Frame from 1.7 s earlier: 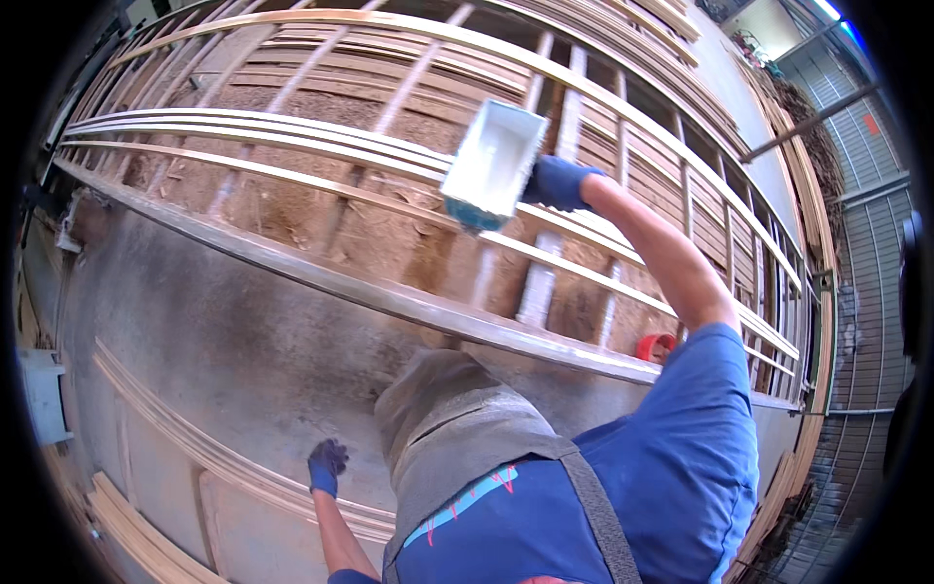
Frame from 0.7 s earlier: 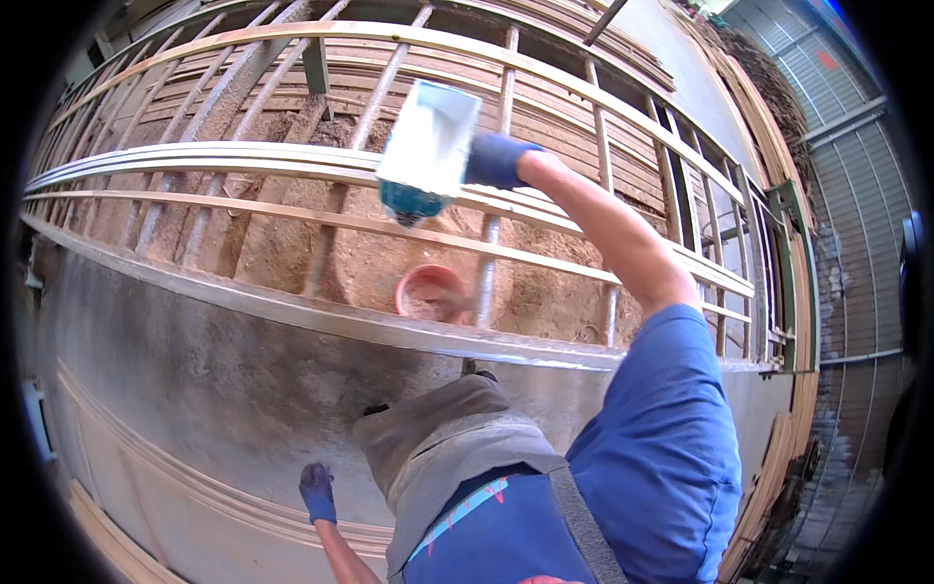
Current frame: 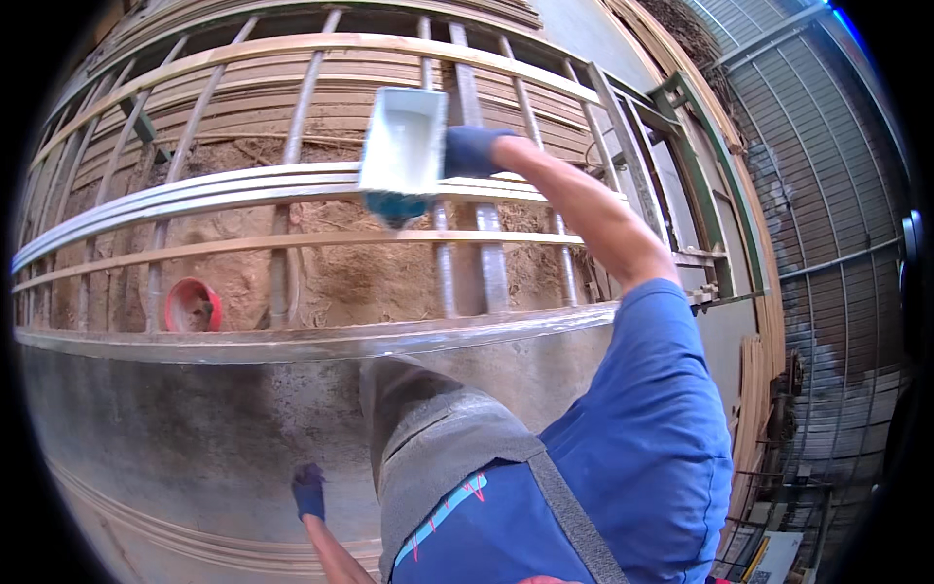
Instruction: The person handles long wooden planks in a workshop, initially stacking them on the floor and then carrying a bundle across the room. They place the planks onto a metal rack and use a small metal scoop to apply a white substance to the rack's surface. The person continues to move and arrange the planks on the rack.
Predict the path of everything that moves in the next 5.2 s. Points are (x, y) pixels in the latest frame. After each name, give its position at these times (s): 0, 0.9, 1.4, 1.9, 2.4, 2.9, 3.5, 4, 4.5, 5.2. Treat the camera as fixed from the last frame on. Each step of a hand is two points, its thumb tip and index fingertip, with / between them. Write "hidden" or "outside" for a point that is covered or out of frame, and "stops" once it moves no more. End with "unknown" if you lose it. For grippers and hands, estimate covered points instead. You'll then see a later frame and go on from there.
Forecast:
teal metal glue scoop: (403, 150) (645, 192) (578, 169) (273, 139) (65, 209) hidden hidden hidden hidden hidden
left hand: (308, 470)/(312, 468) (463, 425)/(464, 427) (467, 457)/(469, 455) (338, 503)/(345, 502) (236, 541)/(241, 532) (91, 489)/(94, 486) unknown
right hand: (427, 172)/(433, 167) (662, 208)/(661, 205) (594, 184)/(589, 179) (296, 152)/(305, 148) (68, 218)/(78, 205) unknown

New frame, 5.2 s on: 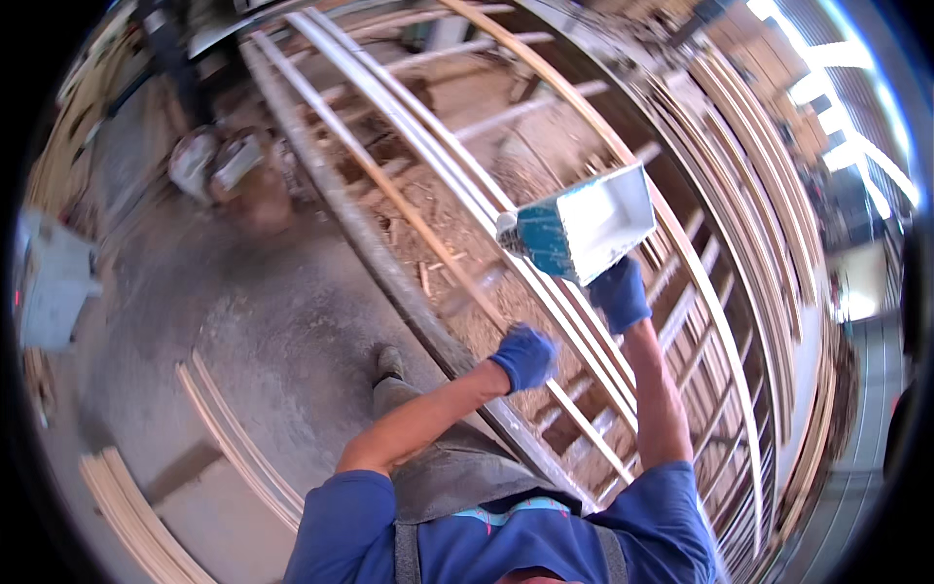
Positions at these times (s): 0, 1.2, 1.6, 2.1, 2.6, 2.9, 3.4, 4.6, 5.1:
teal metal glue scoop: (587, 226) (523, 228) (398, 79) (510, 238) (663, 472) (688, 514) (708, 554) (723, 582) (726, 583)
long thin wooden plank: (489, 311) (462, 234) (483, 239) (534, 328) (580, 391) stops
left hand: (551, 361)/(545, 350) (547, 345)/(549, 346) (563, 347)/(563, 349) (560, 399)/(561, 392) (551, 514)/(549, 507) (437, 546)/(440, 545) outside/(564, 582) outside outside
right hand: (587, 267)/(585, 268) (533, 263)/(535, 268) (396, 114)/(396, 114) (525, 278)/(530, 277) (666, 493)/(668, 492) (687, 531)/(687, 529) (705, 566)/(704, 564) outside outside

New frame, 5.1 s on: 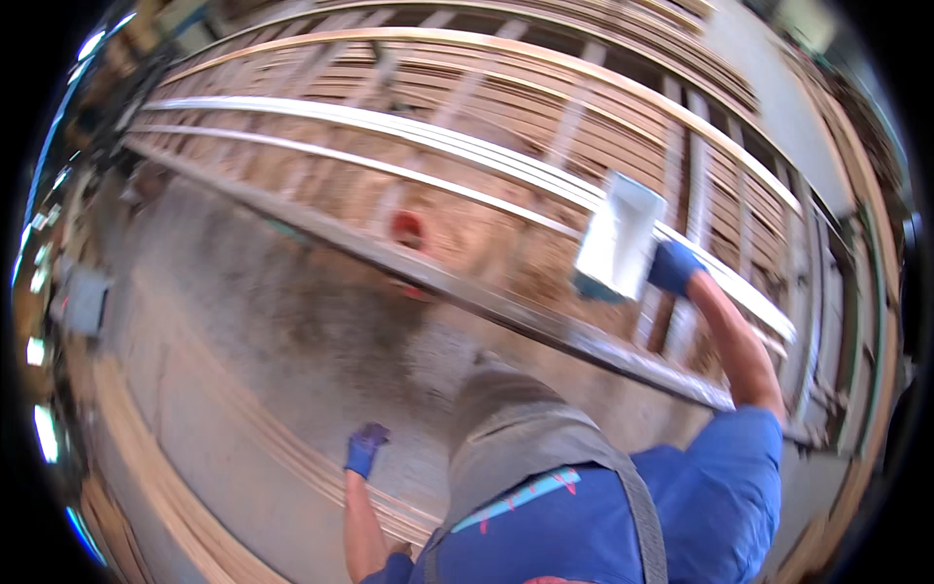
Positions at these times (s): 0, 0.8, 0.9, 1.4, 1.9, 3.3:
teal metal glue scoop: (619, 238) (759, 331) (769, 340) (801, 372) (798, 356) (805, 304)
long thin wooden plank: (423, 128) (423, 128) (687, 232) (722, 248) (417, 124) (417, 124)
long thin wooden plank: (420, 136) (420, 136) (684, 239) (720, 255) (414, 134) (414, 134)
long thin wooden plank: (417, 143) (417, 143) (681, 247) (718, 263) (411, 143) (411, 143)
left hand: (380, 431)/(383, 429) (707, 304)/(709, 268) (716, 293)/(722, 255) (713, 266)/(718, 236) (671, 325)/(671, 296) (583, 508)/(583, 511)
right hand: (643, 268)/(653, 269) (775, 350)/(776, 351) (784, 357)/(785, 358) (811, 388)/(812, 389) (805, 375)/(807, 375) (808, 327)/(807, 320)

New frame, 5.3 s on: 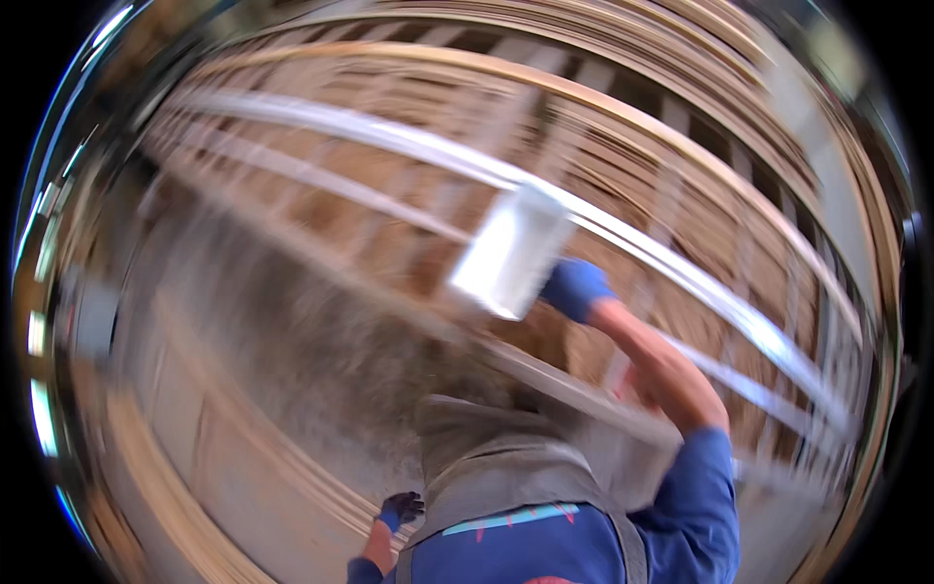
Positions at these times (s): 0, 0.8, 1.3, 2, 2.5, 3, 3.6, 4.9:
teal metal glue scoop: (509, 253) (217, 144) (188, 131) (160, 121) (153, 121) (156, 114) (135, 170) (129, 155)
left hand: (410, 494)/(415, 492) (236, 412)/(244, 415) (180, 323)/(185, 324) (156, 266)/(160, 267) (138, 239)/(142, 241) (137, 235)/(140, 237) (128, 245)/(131, 247) (136, 149)/(140, 149)
right hand: (532, 284)/(539, 283) (221, 157)/(233, 152) (189, 139)/(198, 134) (160, 127)/(163, 127) (151, 128)/(156, 126) (158, 122)/(159, 119) (145, 174)/(149, 172) (142, 147)/(146, 145)

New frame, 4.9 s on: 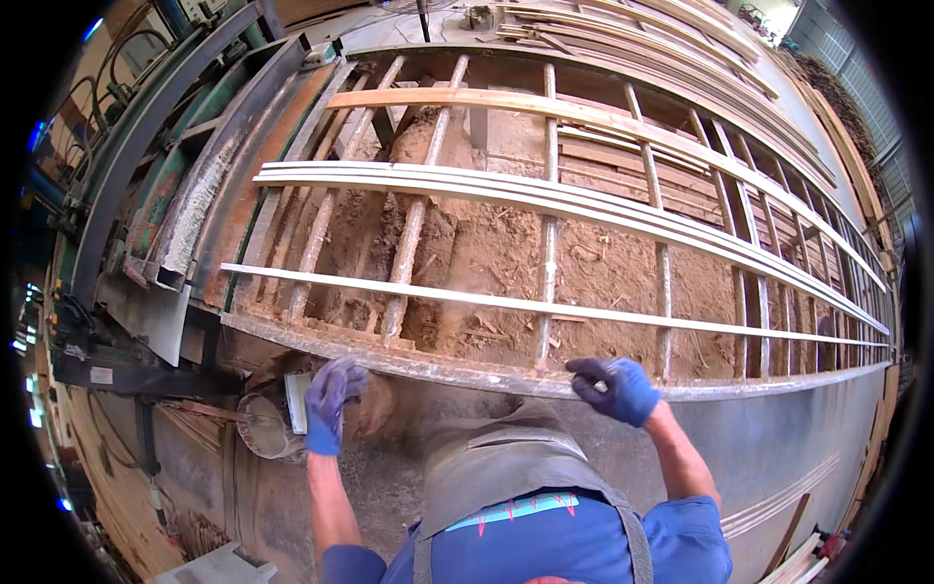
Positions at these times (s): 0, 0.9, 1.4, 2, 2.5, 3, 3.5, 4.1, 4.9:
long thin wooden plank: (584, 193) (584, 193) (754, 243) (750, 256) (759, 235) (754, 232) (772, 200) (771, 179) (778, 149)
long thin wooden plank: (584, 203) (584, 203) (769, 242) (773, 250) (800, 223) stops
long thin wooden plank: (584, 213) (584, 213) (768, 249) (772, 257) (801, 227) stops
left hand: (339, 372)/(347, 360) (436, 195)/(464, 196) (446, 212)/(469, 212) (435, 236)/(455, 234) (515, 166)/(505, 170) (474, 202)/(460, 199) (467, 178)/(450, 179) (524, 150)/(507, 155) (582, 248)/(572, 230)
right hand: (577, 385)/(573, 369) (652, 289)/(652, 287) (703, 245)/(701, 236) (658, 241)/(660, 247) (675, 216)/(676, 219) (678, 218)/(684, 237) (700, 184)/(704, 202) (697, 171)/(699, 185) (665, 169)/(663, 159)

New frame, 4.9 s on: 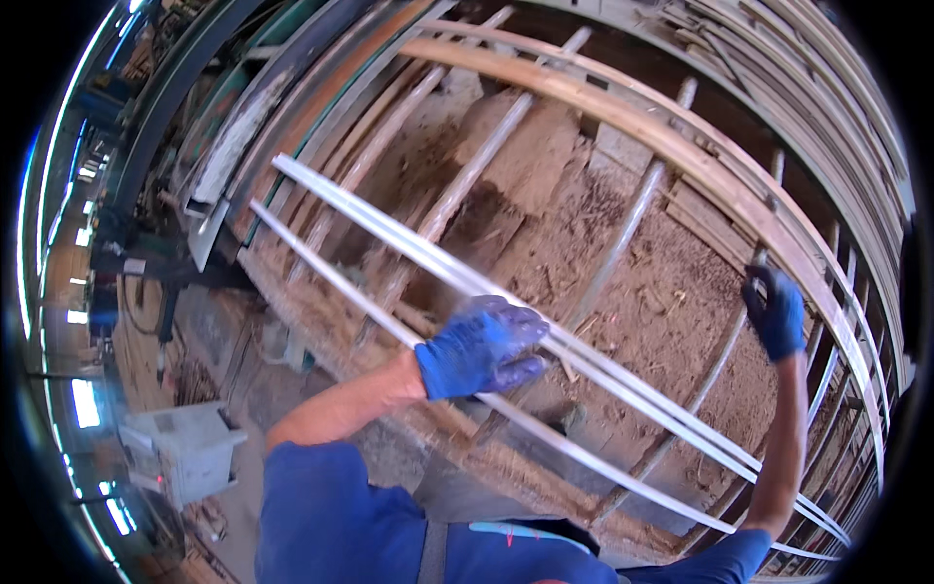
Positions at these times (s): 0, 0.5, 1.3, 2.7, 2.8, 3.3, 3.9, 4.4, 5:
long thin wooden plank: (533, 426) (533, 426) (533, 426) (533, 426) (533, 426) (533, 426) (533, 426) (533, 426) (655, 511)
long thin wooden plank: (591, 355) (719, 422) (766, 451) stops
long thin wooden plank: (585, 368) (706, 424) (745, 402) (719, 490) (702, 506) (693, 510) (608, 486) (553, 445) (629, 498)
left hand: (537, 363)/(543, 332) (391, 241)/(400, 241) (437, 185)/(461, 199) (386, 278)/(368, 251) (390, 283)/(376, 252) (406, 279)/(411, 269) (341, 304)/(367, 304) (402, 366)/(403, 345) (451, 344)/(455, 339)
right hand: (748, 287)/(753, 271) (654, 438)/(664, 433) (733, 428)/(717, 425) (740, 519)/(733, 510) (718, 528)/(712, 520) (703, 548)/(695, 539) (652, 534)/(677, 518) (635, 522)/(645, 510) (663, 500)/(666, 495)

